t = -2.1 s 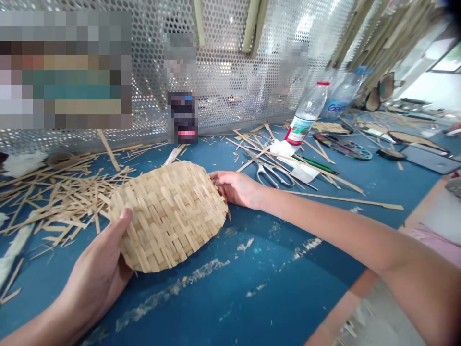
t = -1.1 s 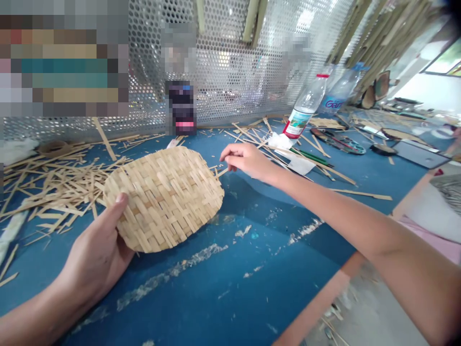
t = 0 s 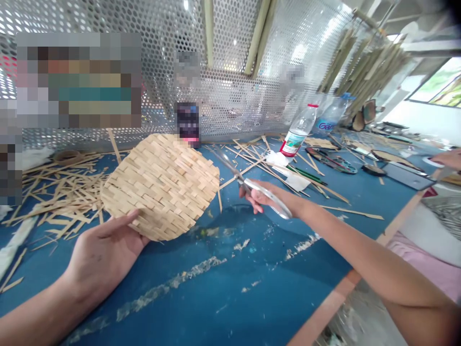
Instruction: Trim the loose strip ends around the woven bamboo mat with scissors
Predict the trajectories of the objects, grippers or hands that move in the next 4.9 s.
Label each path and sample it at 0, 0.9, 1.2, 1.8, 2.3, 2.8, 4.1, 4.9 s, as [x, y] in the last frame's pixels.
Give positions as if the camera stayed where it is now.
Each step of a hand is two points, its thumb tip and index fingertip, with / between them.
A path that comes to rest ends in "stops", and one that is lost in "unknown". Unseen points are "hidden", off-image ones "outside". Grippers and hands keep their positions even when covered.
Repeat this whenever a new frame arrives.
oval woven bamboo mat: [161, 186] [163, 187] [163, 186] [174, 191] [178, 192] [177, 191] [174, 189] [178, 193]
left hand: [140, 212]/[145, 199] [142, 216]/[146, 202] [143, 215]/[150, 197] [151, 216]/[152, 207] [153, 215]/[154, 193] [155, 214]/[160, 196] [155, 214]/[158, 200] [161, 216]/[161, 198]
right hand: [247, 195]/[244, 197] [242, 203]/[249, 202] [240, 202]/[249, 201] [251, 202]/[244, 205] [248, 203]/[246, 207] [240, 200]/[248, 203] [245, 197]/[248, 204] [237, 204]/[255, 205]

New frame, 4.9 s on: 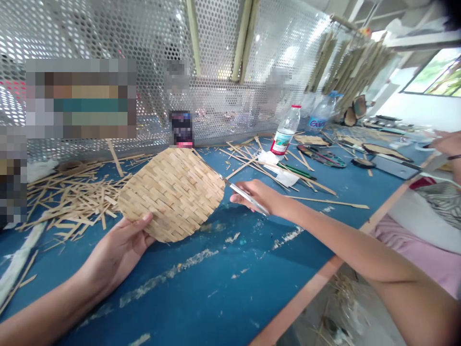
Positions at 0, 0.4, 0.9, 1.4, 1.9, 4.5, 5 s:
oval woven bamboo mat: [171, 194] [171, 193] [181, 199] [184, 202] [184, 203] hidden hidden
silver metal scissors: [233, 187] [235, 183] [261, 155] [258, 160] [255, 157] [249, 171] [249, 171]
left hand: [156, 214]/[157, 199] [155, 216]/[152, 209] [158, 220]/[161, 216] [162, 220]/[164, 219] [165, 221]/[167, 214] unknown
right hand: [225, 201]/[243, 201] [231, 198]/[240, 197] [246, 175]/[234, 171] [246, 187]/[227, 179] [246, 179]/[226, 173] unknown

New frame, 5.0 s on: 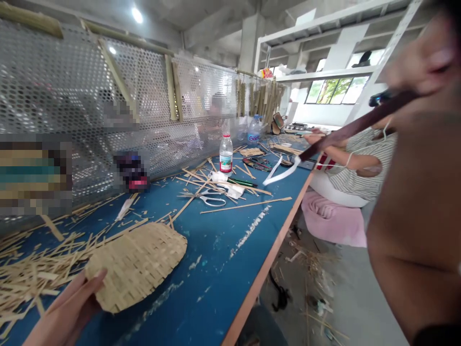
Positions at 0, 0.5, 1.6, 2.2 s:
dark brown ribbon with white backing: hidden [229, 159] [163, 234] [216, 227]

